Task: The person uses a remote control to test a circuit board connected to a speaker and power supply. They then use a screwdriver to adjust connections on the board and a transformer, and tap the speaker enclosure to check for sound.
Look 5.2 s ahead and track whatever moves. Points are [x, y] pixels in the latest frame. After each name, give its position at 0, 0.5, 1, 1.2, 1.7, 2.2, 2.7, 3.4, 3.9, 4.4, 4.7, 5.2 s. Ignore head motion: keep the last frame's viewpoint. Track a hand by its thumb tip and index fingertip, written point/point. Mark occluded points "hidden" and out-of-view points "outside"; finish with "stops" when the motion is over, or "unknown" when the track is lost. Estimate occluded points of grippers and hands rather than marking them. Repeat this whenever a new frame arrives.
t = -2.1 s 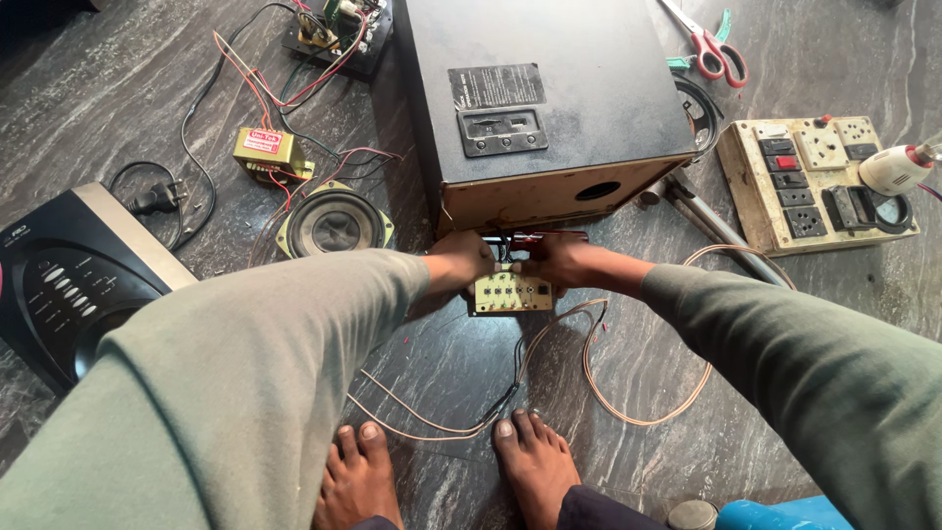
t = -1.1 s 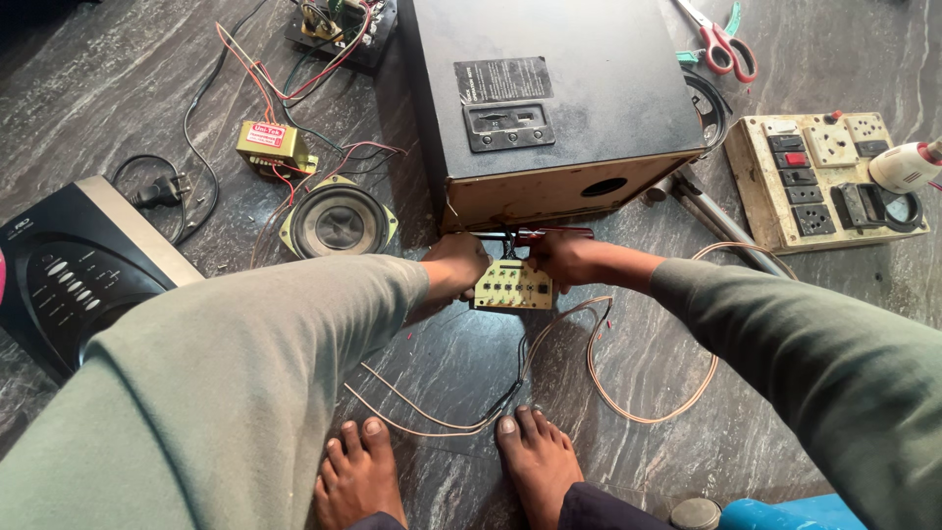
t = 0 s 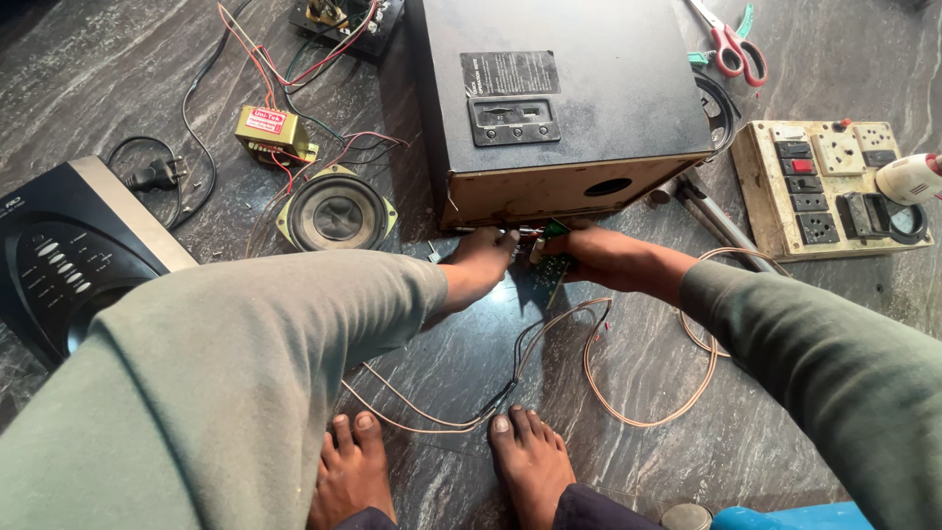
small green and cream circuit board: [551, 259] [536, 271] [519, 282] [519, 281] [516, 283] [513, 285] [515, 283] [518, 282] [513, 250] [544, 251] [531, 256] [528, 273]
left hand: [516, 232]/[506, 258] [510, 272]/[515, 275] [519, 272]/[504, 270] [517, 273]/[508, 269] [507, 276]/[501, 269] [499, 273]/[495, 262] [497, 272]/[497, 263] [484, 267]/[495, 263] [489, 258]/[501, 249] [512, 278]/[520, 276] [511, 272]/[503, 277] [511, 275]/[499, 271]
right hand: [548, 252]/[532, 255] [542, 246]/[531, 245] [528, 257]/[538, 218] [527, 255]/[537, 222] [524, 278]/[518, 259] [548, 287]/[514, 264] [551, 290]/[526, 271] [523, 307]/[520, 240] [515, 266]/[521, 239] [544, 233]/[539, 232] [531, 243]/[528, 242] [536, 242]/[537, 241]

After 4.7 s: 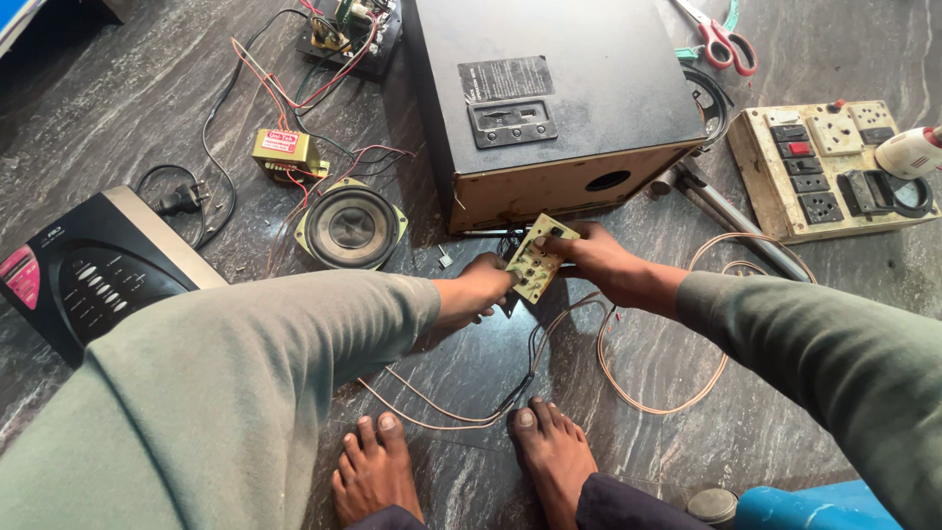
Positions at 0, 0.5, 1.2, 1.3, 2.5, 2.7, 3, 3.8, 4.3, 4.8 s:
small green and cream circuit board: [540, 258] [538, 274] [533, 289] [532, 290] [527, 294] [528, 276] [525, 272] [539, 270] [523, 284] [537, 264]
left hand: [521, 274]/[513, 281] [522, 277]/[509, 274] [519, 270]/[496, 283] [519, 271]/[495, 282] [487, 272]/[470, 263] [505, 275]/[509, 280] [518, 247]/[515, 285] [498, 228]/[504, 264] [505, 243]/[505, 268] [512, 232]/[500, 245]
right hand: [539, 244]/[536, 243] [544, 242]/[545, 242] [533, 263]/[548, 265] [534, 264]/[551, 268] [531, 265]/[530, 253] [534, 221]/[528, 233] [523, 266]/[515, 263] [536, 200]/[546, 238] [540, 238]/[522, 249] [537, 214]/[535, 227]

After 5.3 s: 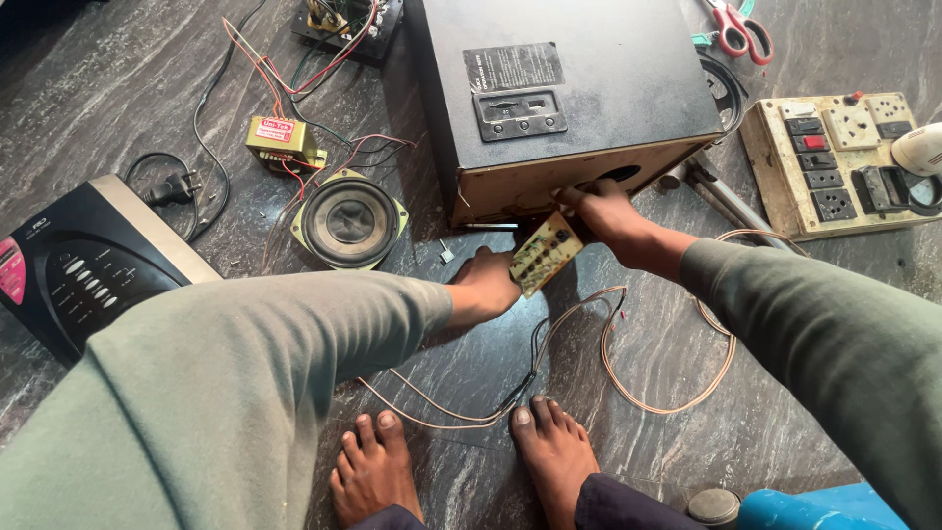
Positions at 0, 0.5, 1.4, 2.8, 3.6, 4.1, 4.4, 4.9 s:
small green and cream circuit board: [545, 253] [536, 263] [523, 264] [515, 255] [537, 221] [543, 217] [482, 247] [483, 231]
left hand: [513, 286]/[511, 270] [536, 282]/[523, 252] [513, 260]/[508, 247] [514, 242]/[493, 243] [500, 259]/[519, 206] [506, 272]/[542, 220] [508, 301]/[529, 291] [491, 298]/[526, 282]
right hand: [560, 193]/[558, 209] [537, 242]/[530, 242] [538, 262]/[529, 261] [542, 233]/[539, 231] [537, 232]/[533, 237] [548, 235]/[554, 246] [582, 222]/[593, 213] outside

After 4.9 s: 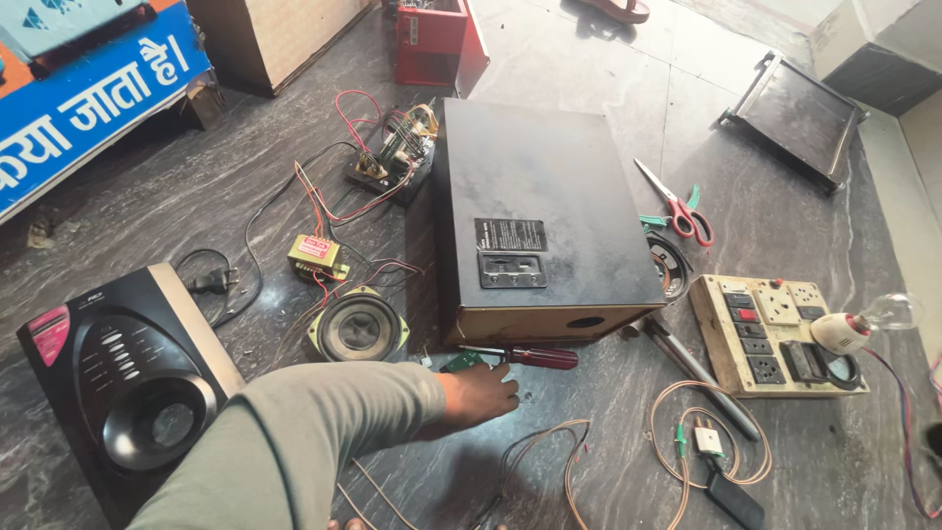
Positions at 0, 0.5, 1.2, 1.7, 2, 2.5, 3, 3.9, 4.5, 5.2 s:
left hand: [465, 413]/[500, 401] [476, 417]/[497, 402] [487, 413]/[499, 405] [478, 414]/[499, 400] [479, 414]/[502, 401] [532, 402]/[573, 399] [528, 242]/[518, 201] [524, 238]/[516, 200] stops
right hand: [856, 235]/[849, 230] [670, 209]/[675, 206] [657, 207]/[654, 200] [681, 218]/[669, 206] [714, 366]/[667, 351] [577, 263]/[599, 205] [573, 242]/[599, 194] [551, 232]/[574, 187] [548, 238]/[561, 194] [543, 215]/[555, 177]

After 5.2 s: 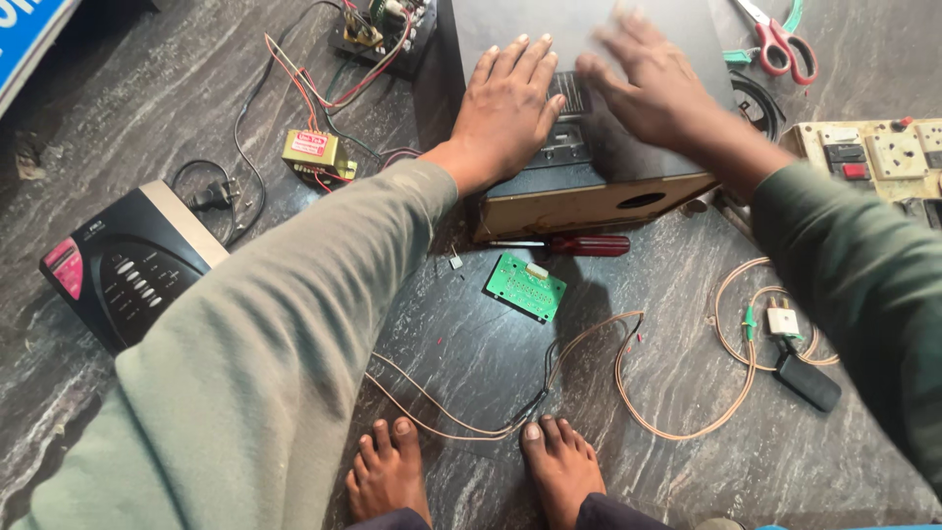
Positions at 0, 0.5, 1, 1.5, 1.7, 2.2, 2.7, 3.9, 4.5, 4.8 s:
left hand: [559, 103]/[549, 55] [531, 106]/[550, 56] [547, 102]/[547, 69] stops
right hand: [587, 68]/[603, 12] [562, 111]/[566, 53] [611, 106]/[592, 70] [610, 102]/[589, 86] [610, 104]/[586, 82] [606, 96]/[588, 69] [601, 110]/[576, 71] [568, 101]/[596, 53] [569, 103]/[595, 50] [570, 115]/[582, 69]

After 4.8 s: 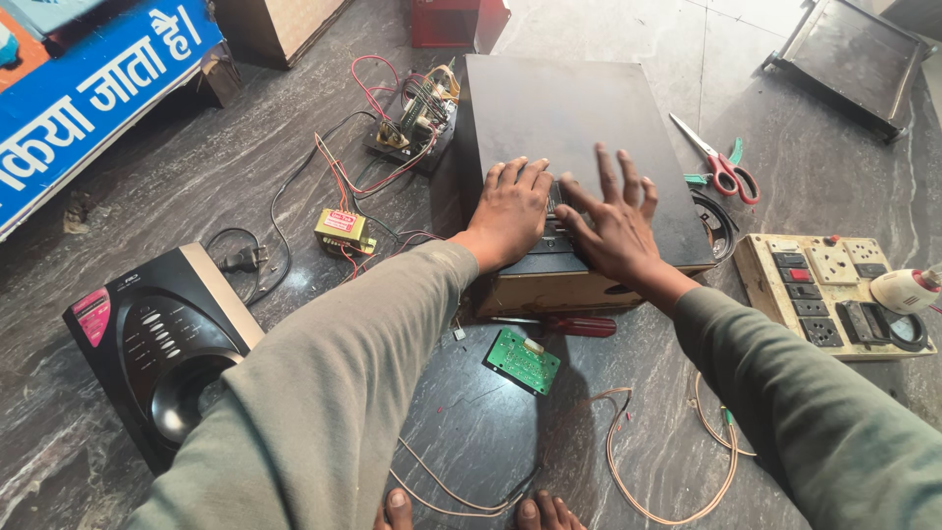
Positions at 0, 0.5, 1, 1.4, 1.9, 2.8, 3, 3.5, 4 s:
left hand: [543, 204]/[546, 177] [543, 203]/[546, 177] [550, 212]/[574, 182] [551, 203]/[576, 181] [541, 191]/[574, 171] [538, 191]/[553, 151] [552, 201]/[559, 180] [527, 200]/[542, 178] [461, 212]/[457, 193]
right hand: [560, 214]/[569, 178] [575, 199]/[585, 171] [574, 200]/[596, 167] [604, 183]/[620, 157] [596, 188]/[606, 166] [590, 190]/[595, 167] [567, 198]/[571, 176] [567, 200]/[572, 168] [540, 211]/[543, 177]

